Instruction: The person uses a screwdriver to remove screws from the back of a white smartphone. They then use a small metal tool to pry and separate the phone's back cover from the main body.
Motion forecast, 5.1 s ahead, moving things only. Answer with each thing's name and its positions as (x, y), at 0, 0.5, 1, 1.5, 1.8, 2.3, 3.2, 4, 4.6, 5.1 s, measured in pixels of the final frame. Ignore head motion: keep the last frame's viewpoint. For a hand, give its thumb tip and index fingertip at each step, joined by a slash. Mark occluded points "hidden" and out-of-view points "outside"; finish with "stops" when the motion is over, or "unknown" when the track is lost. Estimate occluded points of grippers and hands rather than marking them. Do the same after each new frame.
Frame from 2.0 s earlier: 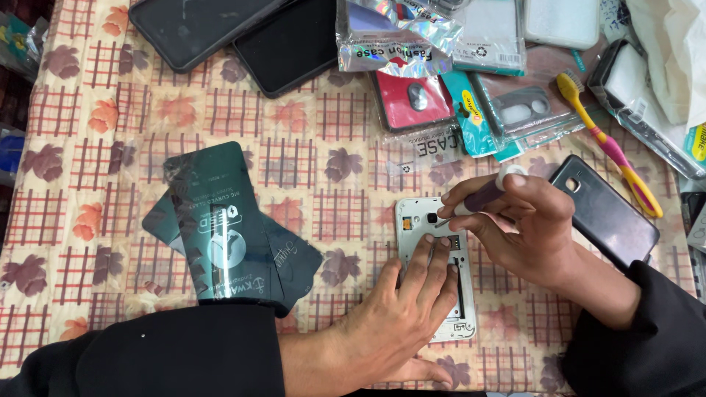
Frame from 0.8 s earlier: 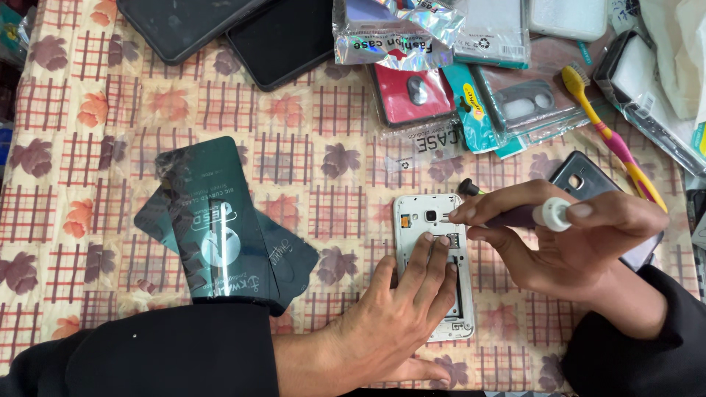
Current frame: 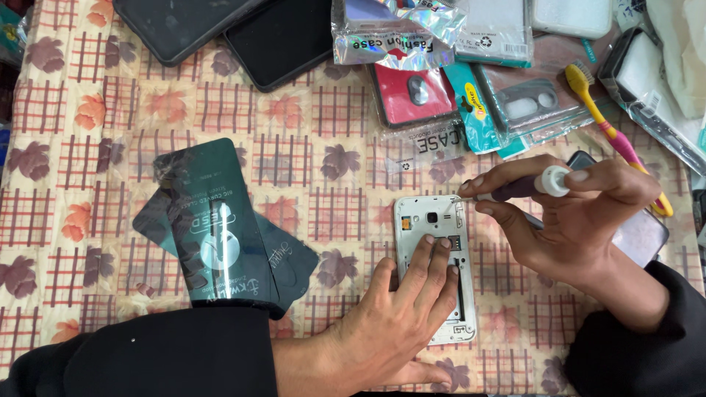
purple screwdriver with white cap: (518, 189) (512, 186) (509, 188) (535, 188) (521, 188) (517, 186) (525, 196) (511, 196) (515, 190) (515, 192)
right hand: (484, 194)/(563, 171) (484, 194)/(552, 162) (477, 232)/(555, 180) (505, 206)/(593, 172) (491, 204)/(561, 171) (492, 203)/(552, 178) (490, 208)/(571, 175) (477, 211)/(548, 182) (475, 200)/(549, 160) (486, 208)/(554, 169)

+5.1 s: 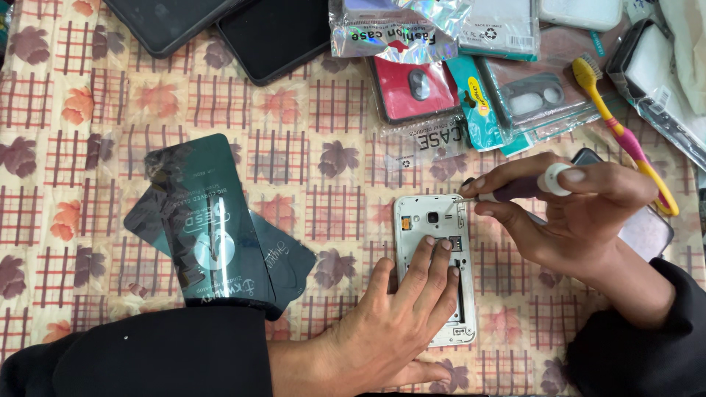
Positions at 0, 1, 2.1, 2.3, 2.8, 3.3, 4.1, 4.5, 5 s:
right hand: (488, 204)/(560, 165) (490, 200)/(561, 170) (501, 196)/(557, 156) (487, 203)/(560, 169) (486, 200)/(562, 168) (488, 205)/(545, 177) (505, 194)/(549, 158) (468, 227)/(561, 173) (485, 211)/(567, 176)

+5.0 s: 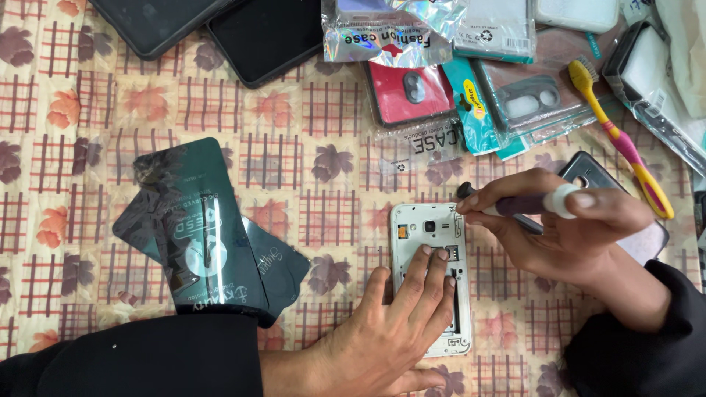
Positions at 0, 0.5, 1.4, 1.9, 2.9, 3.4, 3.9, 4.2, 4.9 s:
purple screwdriver with white cap: (522, 205) (542, 215) (460, 232) (440, 221) (471, 233) (470, 245) (475, 232) (475, 231) (445, 244)
white smartphone: (430, 279) (435, 283) (441, 299) (443, 302) (443, 301) (441, 299) (443, 306) (440, 305) (444, 310)
left hand: (442, 382)/(439, 280) (446, 385)/(443, 288) (455, 396)/(447, 302) (459, 393)/(448, 305) (452, 386)/(449, 302) (452, 384)/(447, 302) (454, 294)/(430, 272) (407, 245)/(405, 224) (404, 247)/(407, 229)
right hand: (480, 218)/(564, 187) (485, 239)/(505, 199) (434, 231)/(452, 207) (433, 243)/(463, 211) (441, 237)/(484, 214) (458, 257)/(497, 250) (453, 241)/(497, 225) (454, 237)/(524, 237) (428, 252)/(472, 241)

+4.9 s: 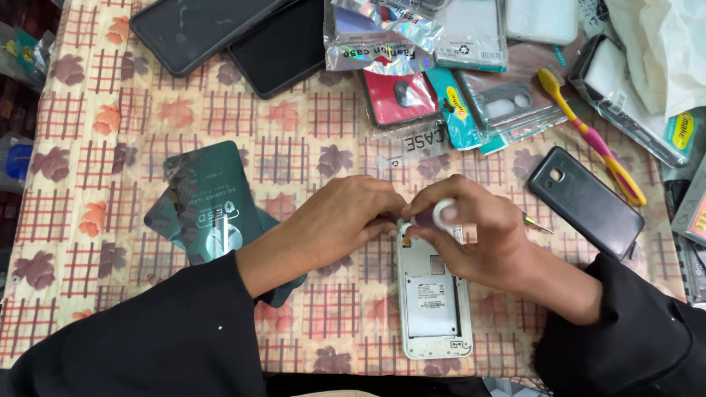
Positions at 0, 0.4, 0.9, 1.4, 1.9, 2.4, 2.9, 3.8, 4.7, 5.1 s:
black and green screwdriver: (467, 188) (467, 188) (467, 188) (467, 188) (467, 188) hidden hidden hidden (481, 185) (460, 201)
right hand: (416, 231)/(447, 207) (420, 221)/(451, 186) (418, 223)/(438, 202) (422, 227)/(436, 211) (431, 225)/(443, 209) (421, 236)/(447, 205) (433, 229)/(446, 213) (444, 214)/(467, 205) (485, 199)/(488, 178) (448, 216)/(487, 167)

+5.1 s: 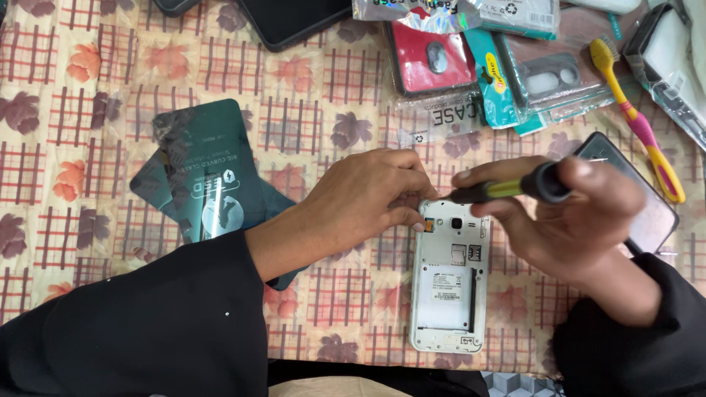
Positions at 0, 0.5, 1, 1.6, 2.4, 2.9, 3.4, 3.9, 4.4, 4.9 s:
black and green screwdriver: (502, 190) (481, 194) (482, 199) (480, 191) (489, 196) (487, 194) (492, 195) (502, 161) (470, 197) (475, 204)
left hand: (422, 231)/(428, 201) (425, 234)/(430, 204) (425, 234)/(431, 204) (424, 230)/(430, 200) (429, 233)/(432, 203) (425, 229)/(431, 201) (425, 227)/(427, 199) (423, 228)/(428, 199) (423, 230)/(429, 201) (424, 210)/(433, 201)
right hand: (489, 206)/(566, 155) (472, 209)/(528, 159) (472, 215)/(522, 160) (474, 211)/(505, 189) (458, 220)/(515, 176) (469, 214)/(516, 190) (460, 203)/(524, 194) (473, 182)/(560, 132) (475, 209)/(502, 181) (468, 221)/(523, 192)

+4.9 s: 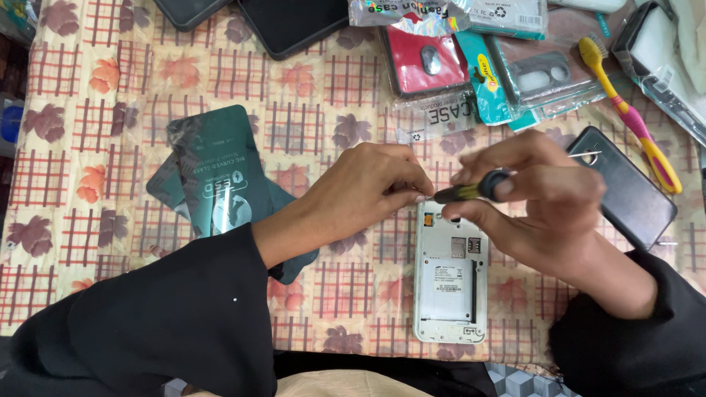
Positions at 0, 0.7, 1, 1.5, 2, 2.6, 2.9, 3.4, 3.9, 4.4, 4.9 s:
purple screwdriver with white cap: (525, 155) (525, 155) (525, 155) (525, 155) (525, 155) (513, 153) (508, 149) (498, 135) (536, 180) (516, 211) (512, 214)
black and green screwdriver: (467, 192) (472, 189) (483, 180) (472, 190) (535, 131) (481, 127) stops
left hand: (421, 202)/(429, 194) (420, 203)/(426, 196) (415, 201)/(424, 195) (418, 201)/(426, 193) (425, 213)/(418, 205) (416, 217)/(415, 198) (418, 213)/(418, 192) (442, 273)/(449, 186) (441, 268)/(448, 170) stops
right hand: (463, 211)/(512, 178) (445, 208)/(507, 167) (444, 205)/(508, 163) (449, 205)/(498, 176) (548, 147)/(520, 101) (533, 181)/(518, 139) (532, 169)/(520, 139) (512, 152)/(502, 128) (570, 183)/(581, 157) (544, 222)/(560, 207) (541, 236)/(560, 212)

